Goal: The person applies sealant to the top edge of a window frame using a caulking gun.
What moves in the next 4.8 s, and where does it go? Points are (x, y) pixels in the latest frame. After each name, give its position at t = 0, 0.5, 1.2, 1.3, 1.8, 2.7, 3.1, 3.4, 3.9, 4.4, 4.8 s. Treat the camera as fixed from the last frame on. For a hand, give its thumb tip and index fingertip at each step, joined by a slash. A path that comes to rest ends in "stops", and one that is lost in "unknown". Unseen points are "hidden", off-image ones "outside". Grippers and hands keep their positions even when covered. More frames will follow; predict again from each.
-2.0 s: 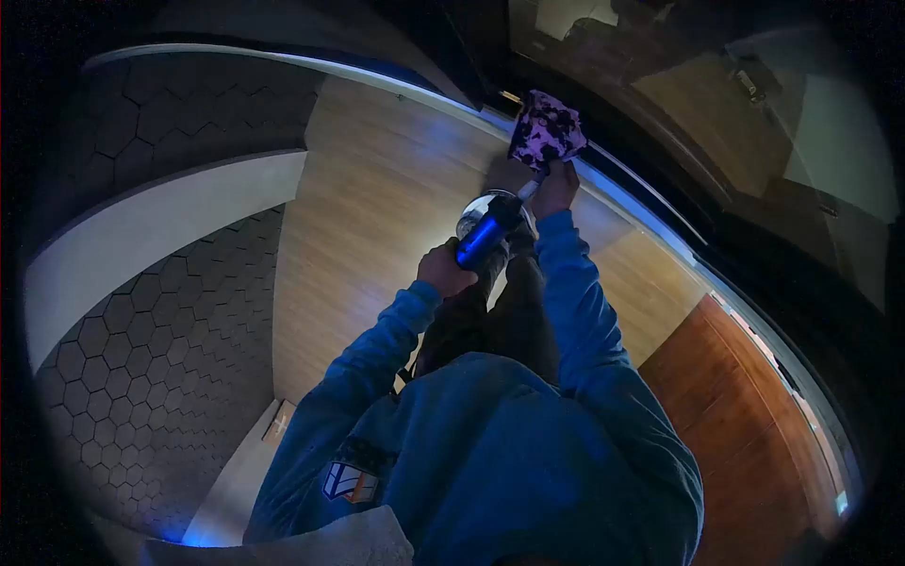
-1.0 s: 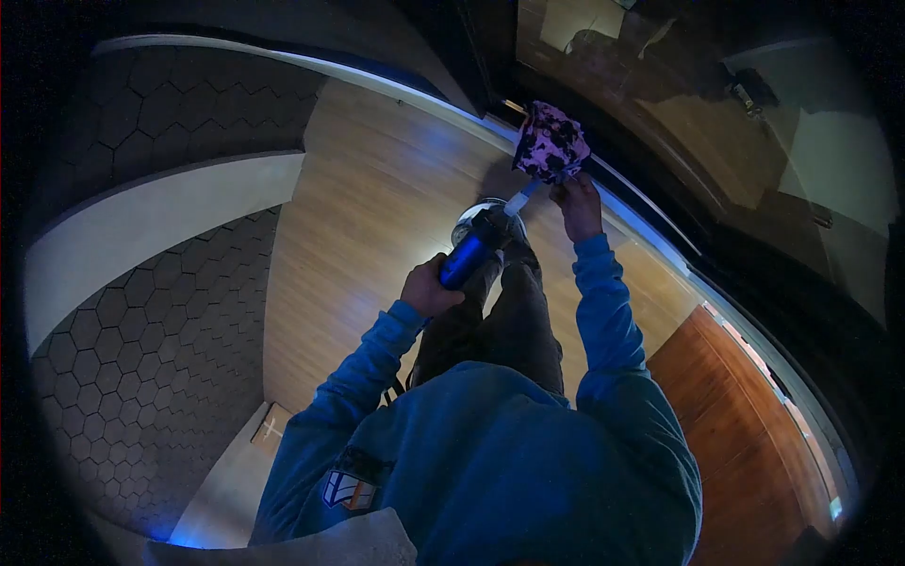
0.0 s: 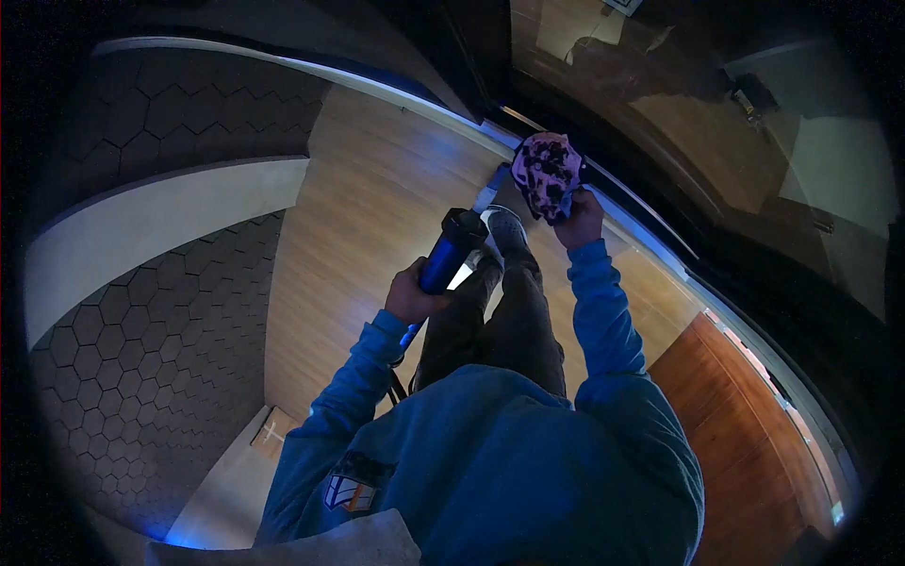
blue caulking gun: (436, 273) (413, 269) (435, 269) (436, 269) (432, 267) (375, 298) hidden hidden (303, 476) (408, 466) (356, 522)
pink rag with black stains: (549, 175) (568, 194) (580, 167) (585, 171) (590, 164) (613, 76) stops
left hand: (447, 300)/(435, 267) (424, 301)/(417, 263) (445, 299)/(434, 265) (444, 299)/(434, 263) (439, 297)/(430, 263) (384, 333)/(369, 288) (182, 535)/(133, 516) (212, 400)/(213, 358) (308, 395)/(335, 381) (386, 419)/(406, 411) (362, 448)/(374, 434)
right hand: (575, 190)/(563, 174) (569, 202)/(564, 175) (605, 172)/(604, 172) (607, 177)/(611, 177) (604, 173)/(618, 173) (377, 334)/(386, 259) unknown

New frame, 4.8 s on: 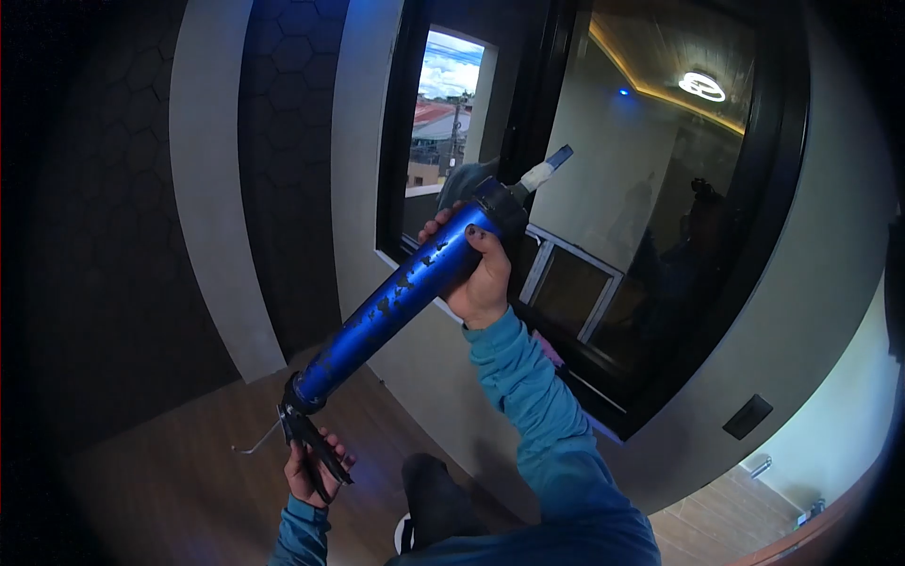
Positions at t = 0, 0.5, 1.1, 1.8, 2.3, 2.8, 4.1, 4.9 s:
blue caulking gun: (392, 304) (456, 96) outside outside outside outside outside outside
left hand: (289, 441)/(321, 430) (311, 222)/(346, 205) outside outside outside outside outside unknown
right hand: (471, 228)/(458, 202) (535, 67)/(528, 59) outside outside outside outside outside outside

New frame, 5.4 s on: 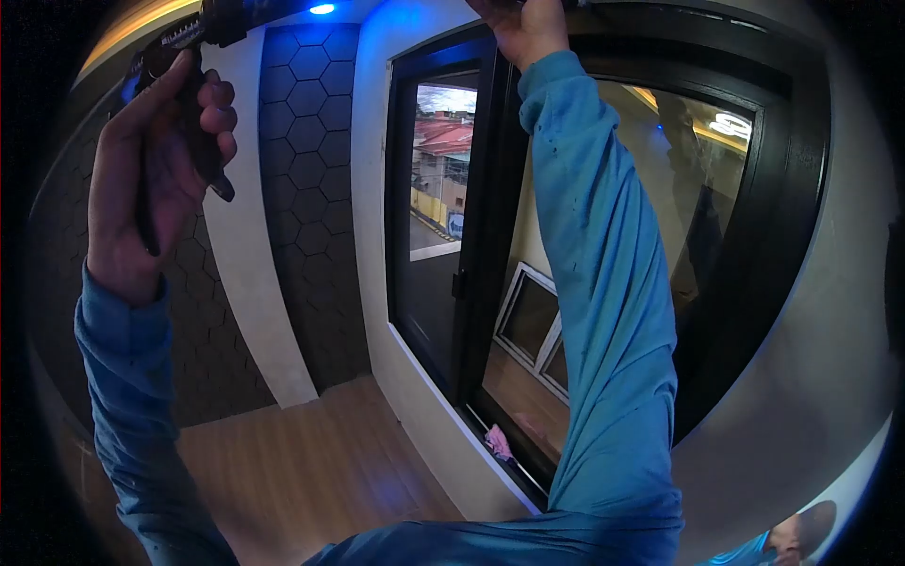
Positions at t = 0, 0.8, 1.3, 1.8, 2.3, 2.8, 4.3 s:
blue caulking gun: (262, 8) (190, 24) (184, 33) (158, 75) (168, 118) (442, 37) (346, 532)
left hand: (181, 65)/(206, 71) (153, 75)/(169, 85) (143, 69)/(164, 81) (121, 63)/(133, 91) unknown
right hand: outside outside outside outside outside (739, 27)/(709, 6) (341, 537)/(357, 524)

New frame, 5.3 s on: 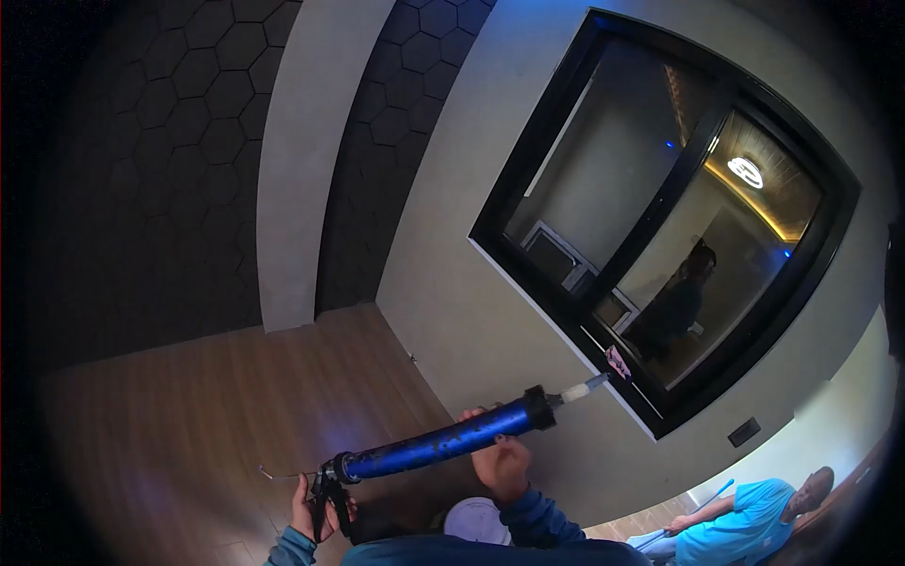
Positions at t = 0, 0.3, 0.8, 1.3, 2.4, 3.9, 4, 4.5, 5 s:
blue caulking gun: (431, 446) (372, 348) (218, 281) (196, 306) (312, 336) (454, 227) (433, 234) (282, 368) (248, 382)
left hand: (294, 473)/(344, 491) (260, 348)/(291, 371) (171, 283)/(186, 297) (175, 283)/(180, 300) (299, 360)/(317, 347) (457, 240)/(473, 235) (433, 243)/(448, 237) (285, 383)/(281, 363) (242, 389)/(248, 389)
right hand: (497, 439)/(489, 408) (443, 357)/(447, 330) (221, 275)/(244, 259) (177, 295)/(199, 294) (323, 336)/(341, 318) (528, 339)/(536, 323) (529, 337)/(537, 322) (536, 333)/(541, 318) (412, 387)/(413, 384)

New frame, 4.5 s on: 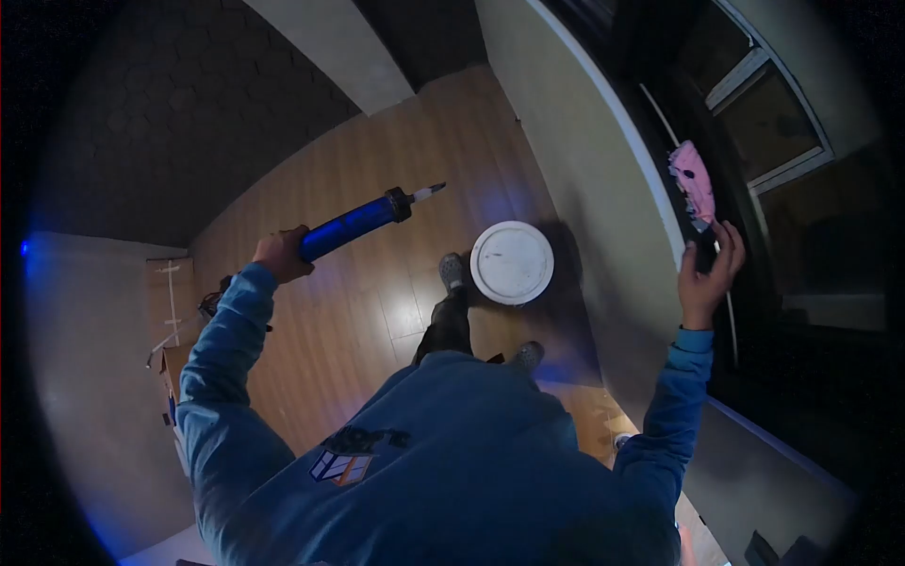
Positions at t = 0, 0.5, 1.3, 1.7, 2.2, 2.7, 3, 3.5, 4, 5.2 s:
blue caulking gun: (308, 245) (326, 218) (316, 147) (295, 164) (285, 118) outside hidden hidden hidden hidden
left hand: (309, 265)/(309, 237) (316, 232)/(329, 224) (294, 174)/(311, 162) (281, 193)/(291, 177) (272, 152)/(286, 141) outside unknown
right hand: (695, 245)/(714, 224) (490, 248)/(495, 242) (332, 145)/(345, 132) (301, 155)/(305, 151) (287, 104)/(299, 90) unknown

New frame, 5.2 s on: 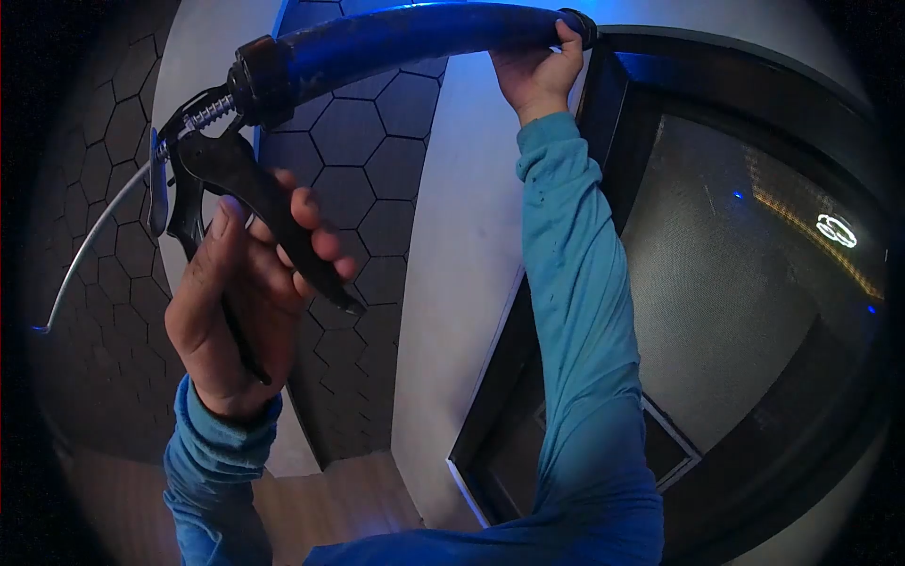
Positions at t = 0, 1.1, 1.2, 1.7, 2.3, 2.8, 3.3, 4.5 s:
blue caulking gun: (410, 33) (383, 36) (382, 35) (389, 18) (432, 41) outside (469, 60) (475, 181)
left hand: (208, 204)/(290, 167) (194, 178)/(259, 182) (190, 178)/(256, 183) (164, 187)/(234, 205) (205, 207)/(291, 235) (117, 230)/(243, 240) (204, 280)/(323, 279) (356, 66)/(463, 32)
right hand: (562, 22)/(533, 8) (565, 23)/(533, 9) (569, 23)/(536, 7) (595, 19)/outside (620, 38)/(600, 18) (673, 25)/outside (671, 57)/(649, 35) unknown

